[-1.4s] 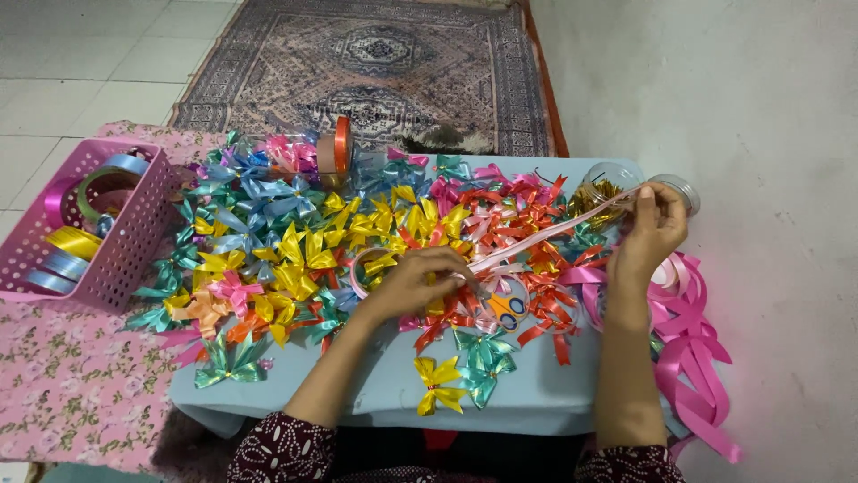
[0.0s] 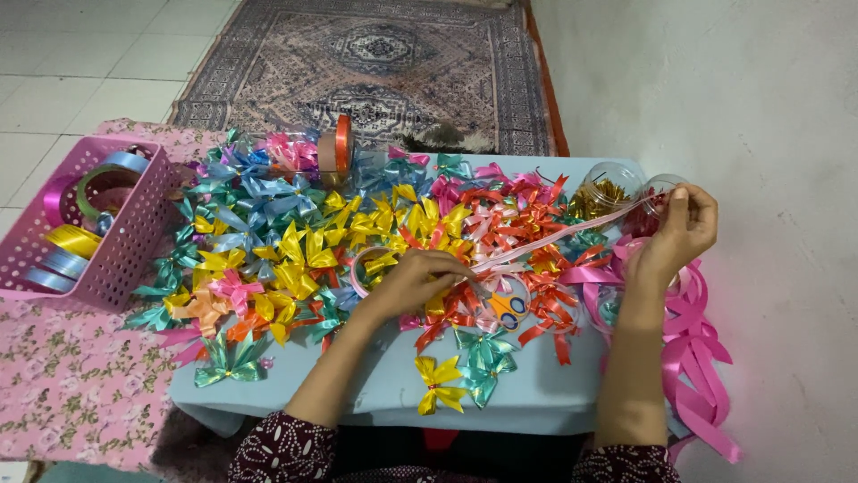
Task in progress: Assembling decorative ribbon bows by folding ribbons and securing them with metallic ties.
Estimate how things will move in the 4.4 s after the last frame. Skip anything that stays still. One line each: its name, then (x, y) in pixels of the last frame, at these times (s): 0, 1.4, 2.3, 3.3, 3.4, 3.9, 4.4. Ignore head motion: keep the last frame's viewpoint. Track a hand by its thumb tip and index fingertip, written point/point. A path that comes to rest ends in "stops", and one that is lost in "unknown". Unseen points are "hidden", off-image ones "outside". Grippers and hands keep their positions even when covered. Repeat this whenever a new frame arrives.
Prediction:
orange-handled scissors: (500, 305) (500, 305) (500, 305) (500, 286) (498, 284) stops
light pink ribbon strip: (560, 232) (486, 224) stops
light pink ribbon strip: (556, 236) (496, 234) stops
left hand: (453, 282)/(471, 277) (432, 238)/(448, 232) (441, 251)/(455, 225) (443, 257)/(460, 232) (443, 256)/(458, 230) (447, 260)/(462, 236) (449, 265)/(464, 239)
right hand: (678, 190)/(682, 185) (504, 281)/(501, 263) (527, 264)/(524, 260) (519, 301)/(503, 283) (512, 298)/(497, 275) (501, 301)/(488, 278) (507, 305)/(491, 282)

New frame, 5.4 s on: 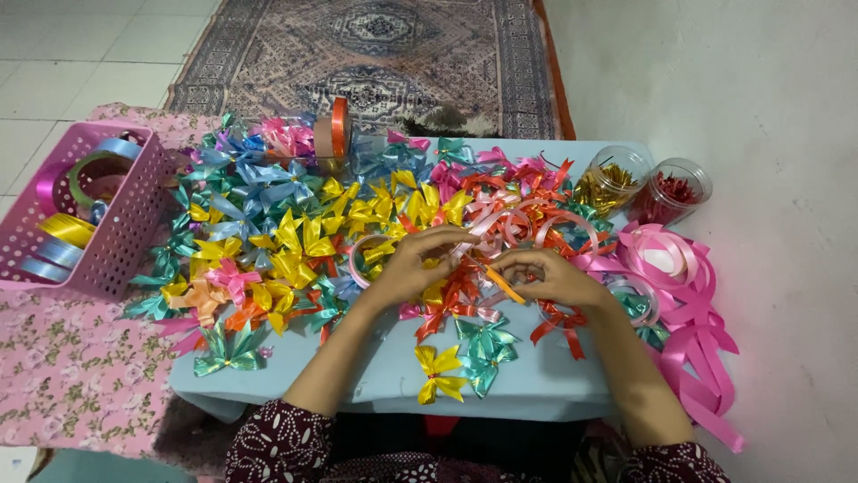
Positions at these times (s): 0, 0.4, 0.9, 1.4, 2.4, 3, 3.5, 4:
light pink ribbon strip: (496, 224) (497, 225) (492, 219) (494, 227) (488, 243) (493, 247) (547, 238) (595, 241)
light pink ribbon strip: (505, 228) (506, 229) (503, 224) (502, 231) (488, 248) stops
left hand: (457, 261)/(475, 238) (458, 261)/(475, 238) (451, 249)/(464, 225) (455, 261)/(474, 242) (460, 274)/(486, 267) (458, 272)/(481, 264) (462, 263)/(468, 230) (458, 257)/(468, 234)
right hand: (513, 294)/(497, 273) (516, 291)/(501, 273) (514, 285)/(498, 263) (509, 273)/(501, 270) (497, 257)/(493, 248) (508, 247)/(509, 245) (565, 216)/(577, 221) (717, 210)/(692, 193)

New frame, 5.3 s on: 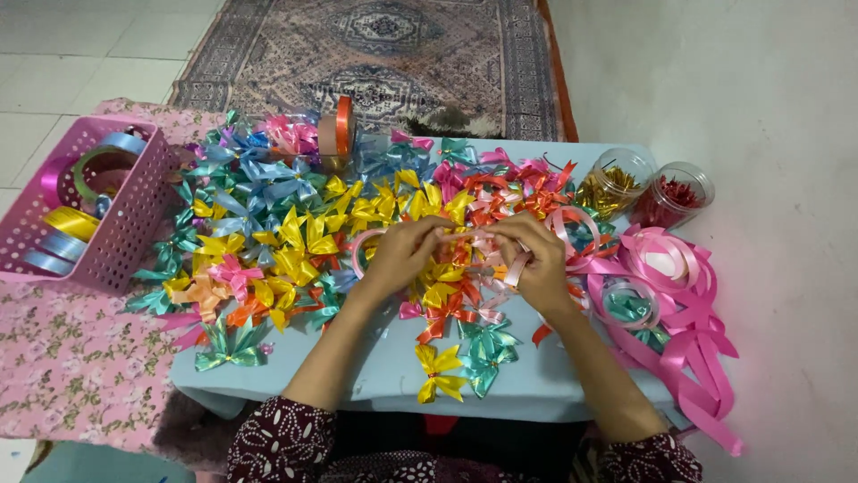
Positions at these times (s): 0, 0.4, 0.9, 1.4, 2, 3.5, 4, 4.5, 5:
light pink ribbon strip: (507, 255) (498, 247) (558, 245) (557, 238) stops
light pink ribbon strip: (469, 239) (466, 239) (448, 222) (475, 262) (490, 257) (478, 261) (469, 262) stops
left hand: (437, 234)/(454, 225) (442, 239)/(436, 243) (448, 245)/(445, 249) (439, 248)/(458, 234) (447, 245)/(471, 231) (460, 256)/(465, 249) (455, 243)/(461, 237) (453, 238)/(458, 236) (457, 244)/(463, 239)
right hand: (495, 236)/(485, 230) (508, 229)/(497, 223) (549, 222)/(562, 197) (468, 265)/(465, 262) (475, 254)/(471, 246) (500, 249)/(478, 224) (476, 263)/(475, 250) (473, 264)/(472, 237) (484, 247)/(486, 227)

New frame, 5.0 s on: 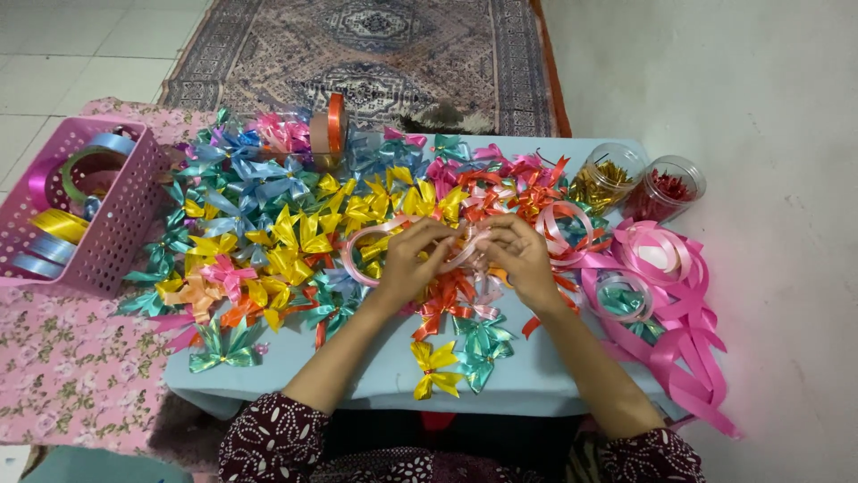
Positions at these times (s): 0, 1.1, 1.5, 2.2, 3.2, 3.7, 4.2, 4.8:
light pink ribbon strip: (465, 252) (479, 258) (479, 259) (482, 260) (515, 226) (547, 210) (559, 206) (563, 208)
light pink ribbon strip: hidden hidden hidden hidden (515, 230) (547, 214) (559, 210) (563, 212)
left hand: (454, 240)/(460, 236) (466, 257)/(471, 254) (466, 256)/(471, 254) (469, 263)/(474, 260) (460, 250)/(459, 250) (459, 253)/(464, 252) (461, 260)/(465, 255) (460, 263)/(471, 251)
right hand: (481, 243)/(483, 223) (476, 243)/(476, 228) (474, 243)/(472, 231) (484, 241)/(481, 235) (583, 195)/(591, 192) (634, 168)/(643, 165) (652, 163)/(662, 155) (658, 165)/(663, 159)

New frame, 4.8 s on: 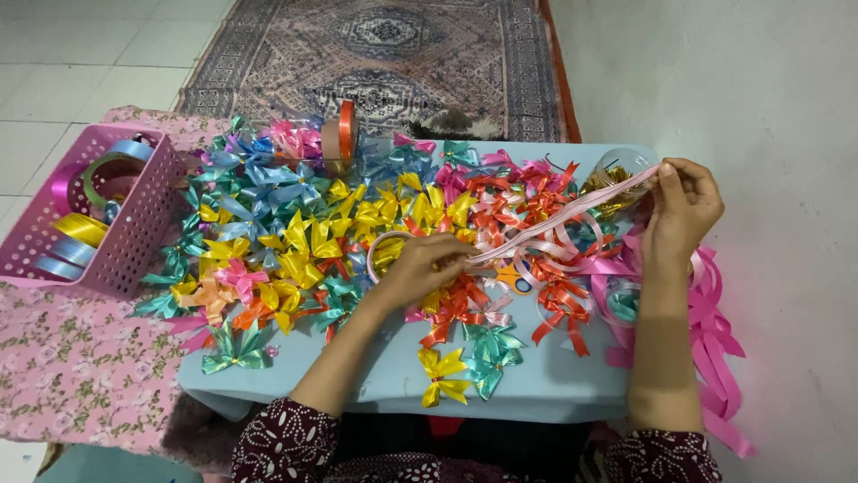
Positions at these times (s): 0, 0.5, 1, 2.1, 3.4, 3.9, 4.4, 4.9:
light pink ribbon strip: (568, 211) (570, 215) (569, 214) (570, 212) (491, 222) stops
light pink ribbon strip: (568, 215) (570, 219) (569, 217) (570, 215) (493, 230) stops
left hand: (466, 265)/(476, 253) (466, 271)/(480, 256) (470, 271)/(480, 269) (462, 282)/(482, 270) (460, 264)/(475, 233) (458, 262)/(475, 231) (462, 267)/(480, 235) (463, 272)/(483, 241)
right hand: (665, 168)/(670, 161) (667, 170)/(674, 164) (661, 170)/(669, 164) (665, 171)/(670, 164) (523, 280)/(513, 256) (515, 293)/(501, 268) (517, 309)/(499, 286) (516, 308)/(498, 289)

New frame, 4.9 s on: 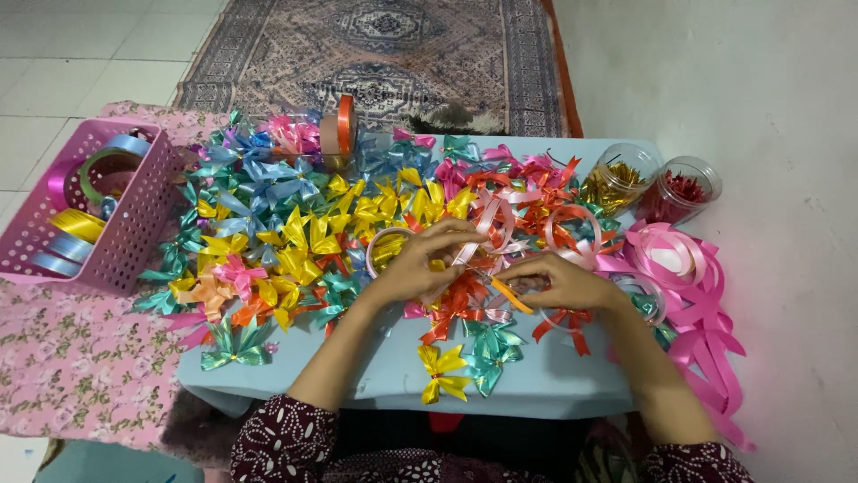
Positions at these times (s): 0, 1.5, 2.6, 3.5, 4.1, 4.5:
light pink ribbon strip: (495, 228) (478, 218) (423, 272) (419, 311) (470, 301) (489, 255)
left hand: (464, 270)/(483, 239) (446, 240)/(449, 231) (414, 241)/(442, 221) (455, 242)/(448, 203) (446, 229)/(446, 218) (437, 229)/(430, 216)
right hand: (517, 306)/(499, 287) (513, 276)/(505, 267) (507, 276)/(497, 277) (430, 325)/(420, 312) (466, 298)/(479, 306) (544, 233)/(559, 240)

